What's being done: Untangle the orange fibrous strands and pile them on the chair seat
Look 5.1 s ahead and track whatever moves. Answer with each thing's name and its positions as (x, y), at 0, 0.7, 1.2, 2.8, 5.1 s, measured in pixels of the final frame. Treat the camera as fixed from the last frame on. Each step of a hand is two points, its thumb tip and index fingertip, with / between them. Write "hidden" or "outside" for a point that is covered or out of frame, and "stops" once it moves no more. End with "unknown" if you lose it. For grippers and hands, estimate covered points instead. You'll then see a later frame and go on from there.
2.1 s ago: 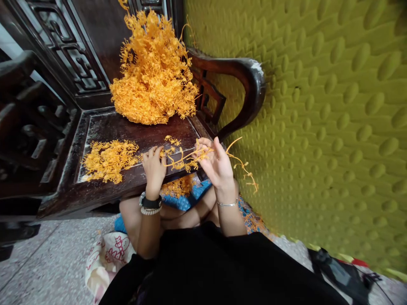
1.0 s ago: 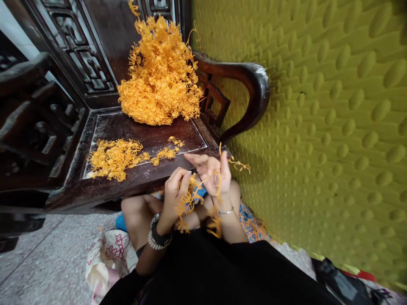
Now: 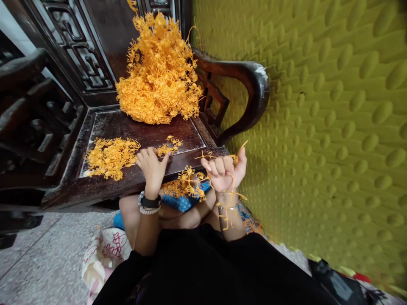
orange branching fibrous strand: (216, 174) (203, 162) (210, 162) (275, 133) (225, 157)
left hand: (168, 152)/(157, 151) (184, 175)/(187, 174) (195, 184)/(196, 183) (118, 211)/(117, 226) unknown
right hand: (246, 145)/(232, 175) (212, 155)/(194, 156) (203, 158)/(198, 165) (288, 147)/(266, 154) (240, 152)/(227, 159)

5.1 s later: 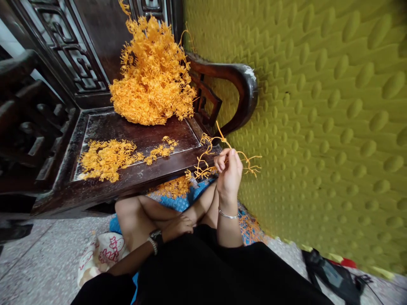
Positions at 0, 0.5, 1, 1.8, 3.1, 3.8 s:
orange branching fibrous strand: (219, 154) (222, 154) (225, 155) (204, 154) (194, 150) (239, 136)
right hand: (234, 148)/(222, 156) (234, 150)/(223, 157) (239, 149)/(227, 156) (216, 146)/(208, 155) (206, 142)/(198, 139) (263, 133)/(243, 140)

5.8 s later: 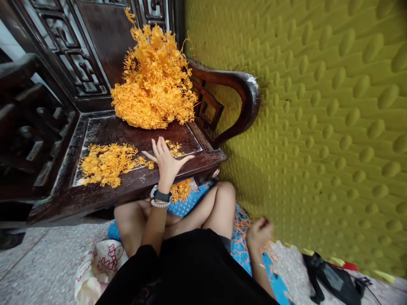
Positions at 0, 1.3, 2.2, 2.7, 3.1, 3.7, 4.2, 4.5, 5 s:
orange fibrous strand with tufts: hidden (208, 181) (246, 152) (204, 168) (190, 173) (181, 193) (183, 195) (167, 209) (168, 204)
right hand: (254, 214)/(248, 216) (241, 178)/(232, 186) (347, 126)/(326, 139) (248, 129)/(224, 128) (202, 147)/(197, 157) (188, 147)/(197, 165) (192, 141)/(203, 160) (213, 126)/(217, 145) (177, 142)/(178, 148)

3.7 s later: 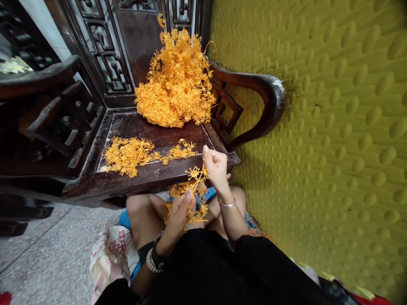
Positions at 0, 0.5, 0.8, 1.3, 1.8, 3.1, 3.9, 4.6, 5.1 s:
orange fibrous strand with tufts: (194, 191) (196, 192) (179, 203) (181, 199) (180, 195) hidden (179, 188) (186, 186) (204, 210)
left hand: (189, 190)/(190, 210) (192, 192)/(191, 214) (171, 196)/(171, 219) (175, 187)/(176, 208) (175, 183)/(176, 203) unknown
right hand: (205, 147)/(212, 165) (210, 141)/(218, 160) (233, 127)/(234, 147) (192, 142)/(192, 148) (197, 146)/(199, 154) (249, 143)/(238, 154) (193, 148)/(192, 142) (183, 171)/(185, 177) (212, 170)/(215, 190)

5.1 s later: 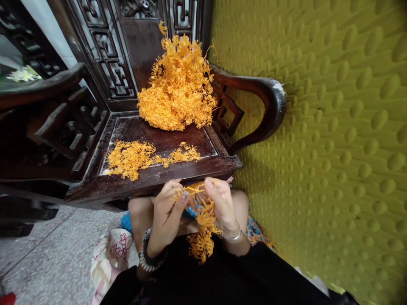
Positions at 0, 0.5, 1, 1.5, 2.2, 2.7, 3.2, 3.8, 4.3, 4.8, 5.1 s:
orange fibrous strand with tufts: (202, 216) (208, 188) (197, 190) (195, 208) (199, 210) (203, 200) (202, 208) (201, 206) (216, 214) (210, 199) (209, 198)
right hand: (211, 175)/(214, 195) (218, 161)/(215, 177) (194, 170)/(196, 183) (197, 171)/(195, 189) (218, 162)/(212, 179) (210, 162)/(206, 174) (212, 167)/(206, 181) (220, 167)/(213, 181) (244, 171)/(235, 186) (226, 164)/(220, 177) (226, 163)/(218, 175)

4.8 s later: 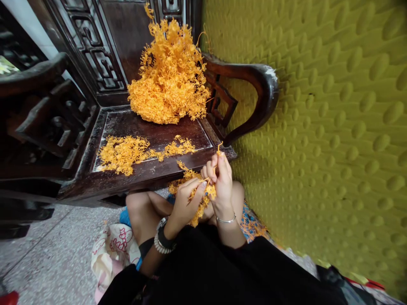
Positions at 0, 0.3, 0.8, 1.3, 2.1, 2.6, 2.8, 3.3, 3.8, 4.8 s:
orange fibrous strand with tufts: (205, 188) (204, 187) (208, 191) (256, 180) (221, 173) (212, 166) (210, 168) (201, 181) (241, 222) (217, 168)
left hand: (203, 182)/(204, 195) (208, 191)/(207, 191) (202, 183)/(197, 196) (191, 203)/(194, 221) (180, 142)/(177, 138) (207, 176)/(207, 169) (201, 175)/(206, 176) (169, 170)/(174, 179) unknown
right hand: (219, 153)/(214, 167) (219, 152)/(212, 164) (228, 145)/(221, 162) (321, 143)/(297, 159) (246, 134)/(238, 142) (228, 140)/(219, 142) (220, 147)/(213, 139) (195, 180)/(203, 195) (227, 182)/(231, 201) (229, 158)/(222, 166)

